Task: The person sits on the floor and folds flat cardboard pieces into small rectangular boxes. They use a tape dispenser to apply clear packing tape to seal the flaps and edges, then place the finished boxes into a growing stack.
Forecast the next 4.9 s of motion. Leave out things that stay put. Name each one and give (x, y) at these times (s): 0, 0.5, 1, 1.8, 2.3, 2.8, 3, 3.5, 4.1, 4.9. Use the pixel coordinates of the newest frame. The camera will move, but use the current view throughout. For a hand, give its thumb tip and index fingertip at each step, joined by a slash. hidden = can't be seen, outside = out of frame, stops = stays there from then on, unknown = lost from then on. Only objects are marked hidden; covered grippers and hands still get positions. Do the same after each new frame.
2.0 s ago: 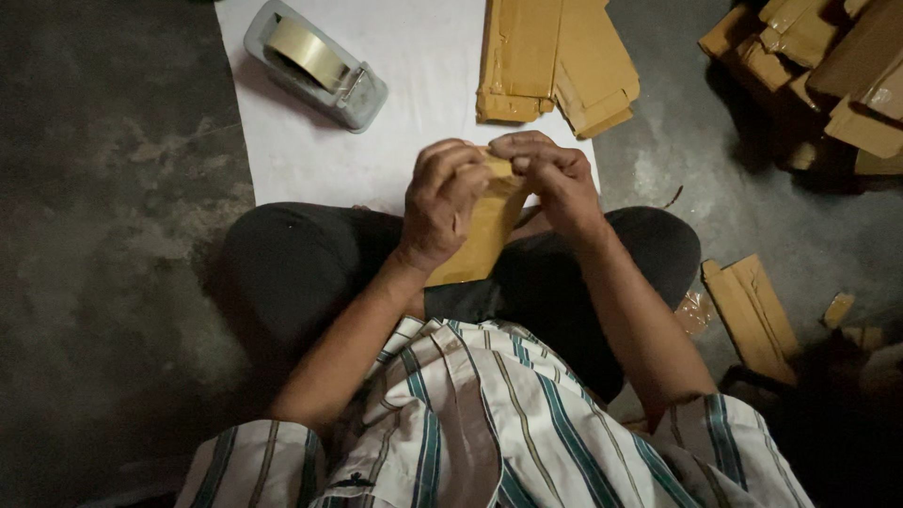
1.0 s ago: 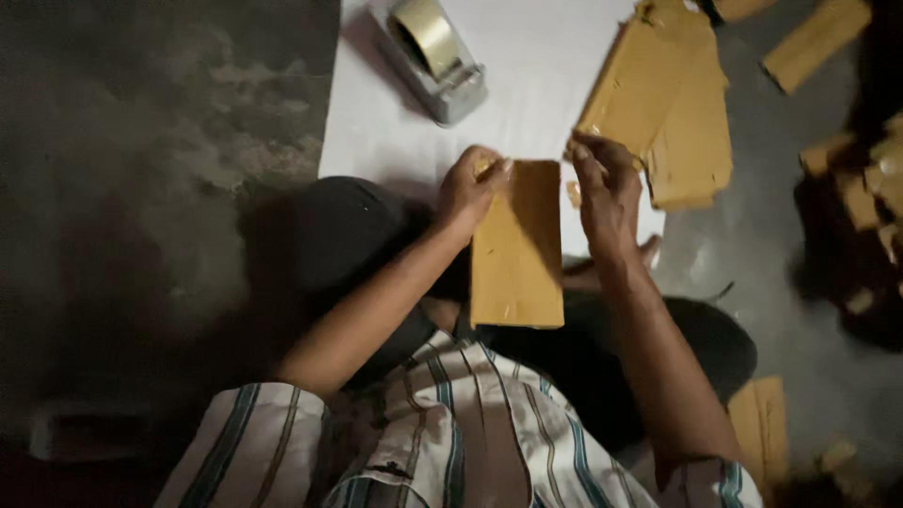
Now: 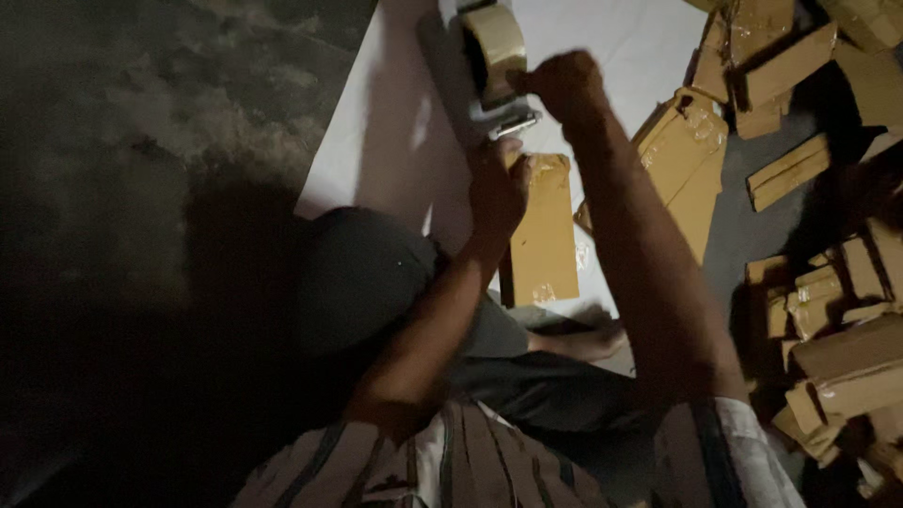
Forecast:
small brown cardboard box: (542, 230) (537, 234) (526, 238) (534, 263) (577, 292) (587, 302) (590, 303) (610, 305) (614, 311) (613, 314)
strip of clear tape: hidden (511, 132) (502, 143) (558, 198) (635, 247) (637, 246) (640, 247) (647, 259) (657, 275) (651, 272)
left hand: (530, 156)/(516, 141) (521, 160)/(506, 149) (505, 164)/(496, 144) (536, 192)/(528, 179) (614, 240)/(613, 216) (631, 258)/(622, 222) (633, 262)/(624, 223) (643, 302)/(646, 230) (654, 292)/(658, 263) (644, 291)/(662, 251)
right hand: (516, 88)/(527, 90) (524, 131)/(535, 131) (516, 145)/(518, 145) (595, 184)/(592, 188) (665, 251)/(669, 231) (661, 257)/(661, 250) (673, 254)/(672, 253) (672, 273)/(703, 259) (679, 304)/(646, 293) (641, 290)/(705, 253)

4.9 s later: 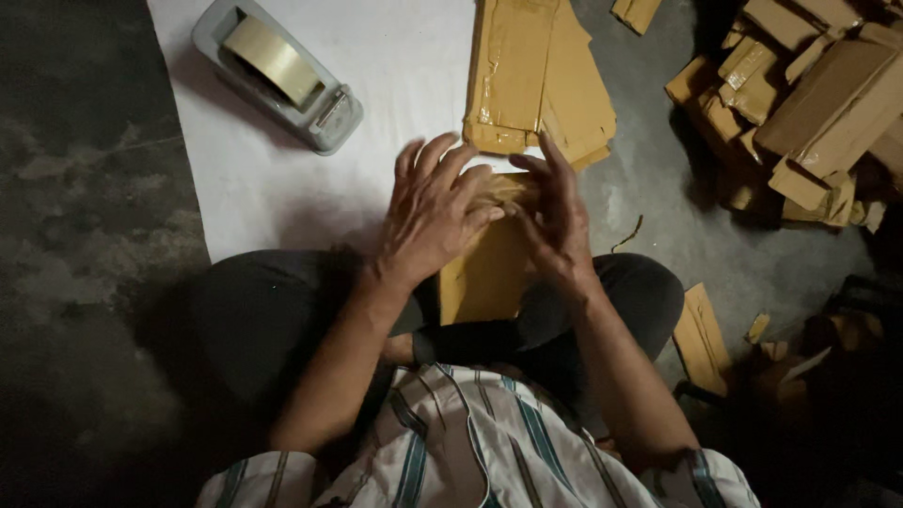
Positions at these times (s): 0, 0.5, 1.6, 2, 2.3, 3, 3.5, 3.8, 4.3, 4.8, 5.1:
small brown cardboard box: (488, 247) (508, 178) (443, 188) (474, 161) (476, 152) (477, 195) (440, 210) (445, 191) (429, 182) (411, 181) (418, 191)
left hand: (501, 210)/(489, 165) (427, 136)/(409, 99) (325, 125)/(400, 121) (382, 166)/(397, 106) (398, 170)/(395, 109) (395, 133)/(427, 122) (449, 188)/(430, 121) (396, 128)/(383, 123) (371, 131)/(350, 132) (362, 130)/(324, 125) (382, 140)/(333, 136)
right hand: (512, 207)/(540, 138) (568, 201)/(585, 166) (493, 247)/(502, 183) (579, 186)/(616, 126) (541, 195)/(583, 133) (495, 247)/(605, 153) (477, 203)/(527, 93) (473, 82)/(486, 21) (321, 75)/(335, 70) (316, 72)/(337, 73) (318, 94)/(332, 89)

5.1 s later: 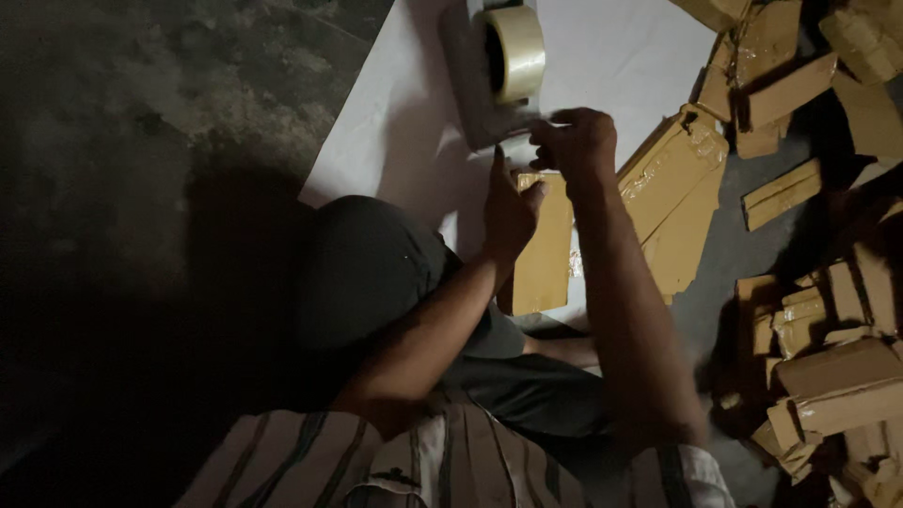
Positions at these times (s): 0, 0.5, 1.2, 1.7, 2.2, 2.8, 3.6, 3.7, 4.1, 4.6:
small brown cardboard box: (539, 243) (537, 246) (533, 250) (546, 291) (595, 294) (623, 322) (641, 322) (643, 315) (638, 327) (649, 325)
strip of clear tape: (525, 130) (518, 150) (515, 154) (571, 199) (638, 251) (658, 276) (689, 299) (692, 289) (674, 283) (685, 284)
left hand: (545, 186)/(499, 148) (535, 189)/(503, 147) (534, 193)/(531, 176) (532, 227)/(514, 207) (614, 261)/(627, 214) (646, 295)/(662, 252) (664, 297)/(674, 275) (665, 292)/(675, 268) (681, 287)/(665, 277) (686, 276)/(691, 264)
right hand: (538, 120)/(547, 123) (533, 144)/(538, 145) (530, 155)/(533, 151) (543, 164)/(546, 173) (675, 260)/(695, 210) (679, 279)/(707, 243) (880, 262)/(859, 253) (831, 283)/(793, 270) (697, 288)/(690, 275) (722, 290)/(712, 267)

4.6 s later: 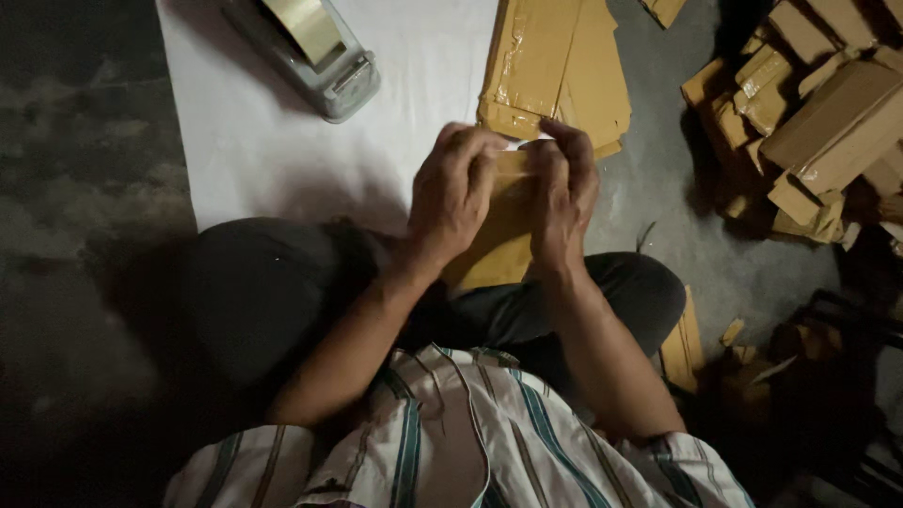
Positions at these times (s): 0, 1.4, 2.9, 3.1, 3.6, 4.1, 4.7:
small brown cardboard box: (502, 222) (508, 148) (539, 81) (442, 126) (480, 157) (469, 158) (455, 172)
left hand: (498, 155)/(500, 139) (440, 137)/(418, 118) (389, 137)/(369, 116) (418, 129)/(376, 106) (437, 126)/(407, 79) (433, 122)/(417, 78) (469, 104)/(471, 72)
right hand: (551, 145)/(545, 123) (643, 136)/(587, 106) (591, 129)/(602, 115) (511, 174)/(530, 156) (448, 148)/(476, 70) (446, 164)/(465, 95) (476, 118)/(501, 46)

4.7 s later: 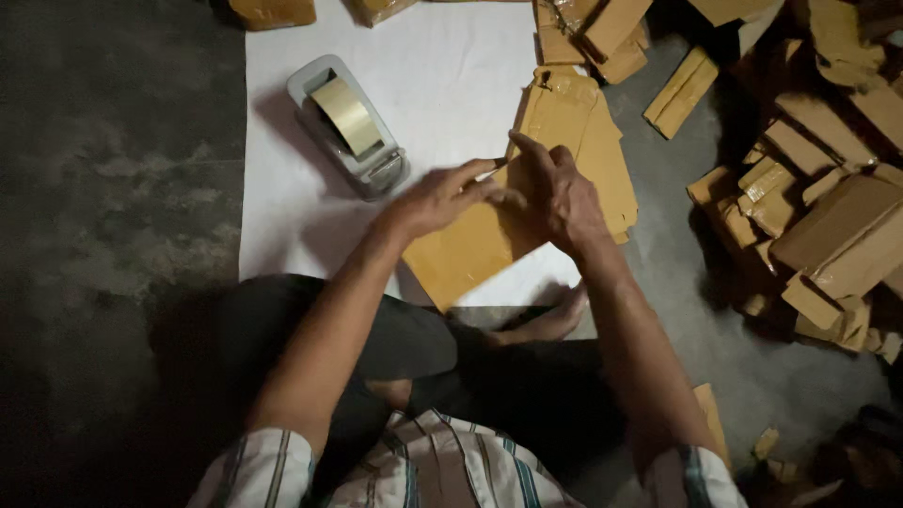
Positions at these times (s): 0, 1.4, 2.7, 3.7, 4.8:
small brown cardboard box: (480, 237) (470, 201) (489, 124) outside hidden
flattened cardboard carton with old tape: (553, 124) (553, 124) (553, 124) (553, 124) (548, 98)
left hand: (492, 182)/(497, 159) (447, 244)/(451, 160) (429, 93)/(407, 60) (474, 271)/(472, 239) (486, 249)/(473, 222)
right hand: (497, 193)/(520, 139) (471, 203)/(496, 153) (544, 165)/(532, 152) outside (517, 149)/(583, 122)

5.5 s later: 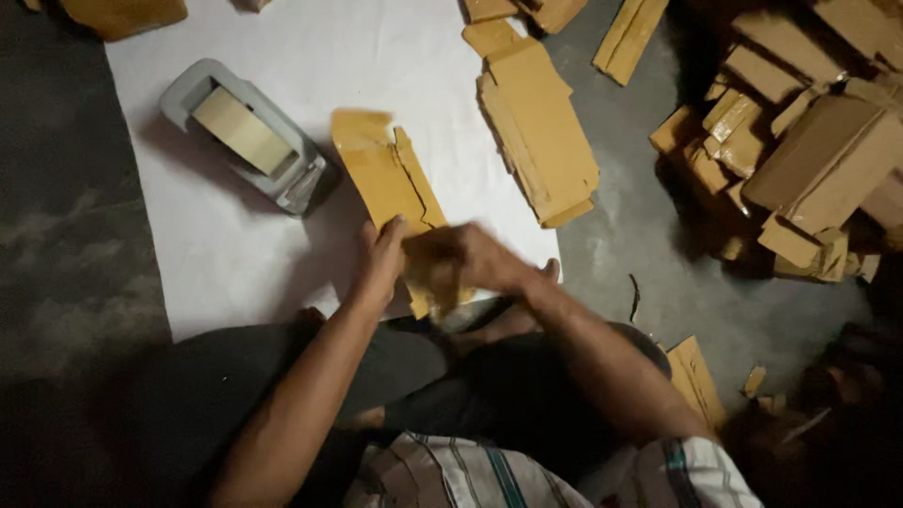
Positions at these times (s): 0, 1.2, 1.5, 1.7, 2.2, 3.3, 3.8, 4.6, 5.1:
flattened cardboard carton with old tape: (395, 198) (349, 156) stops
brown cardboard carton with open flaps: (539, 127) (414, 174) (418, 193) (430, 173) (414, 200) (457, 174) (424, 179) (395, 181) (416, 169)
left hand: (404, 216)/(400, 217) (458, 234)/(394, 143) (438, 231)/(398, 151) (400, 209)/(365, 153) (456, 237)/(389, 160) (377, 217)/(370, 142) (425, 223)/(351, 147) (418, 224)/(342, 148) (451, 238)/(360, 154)
right hand: (436, 258)/(429, 227) (452, 264)/(451, 208) (443, 265)/(440, 218) (464, 226)/(456, 204) (453, 243)/(467, 185) (519, 185)/(525, 169) (448, 246)/(493, 176) (426, 249)/(444, 178) (459, 247)/(500, 167)

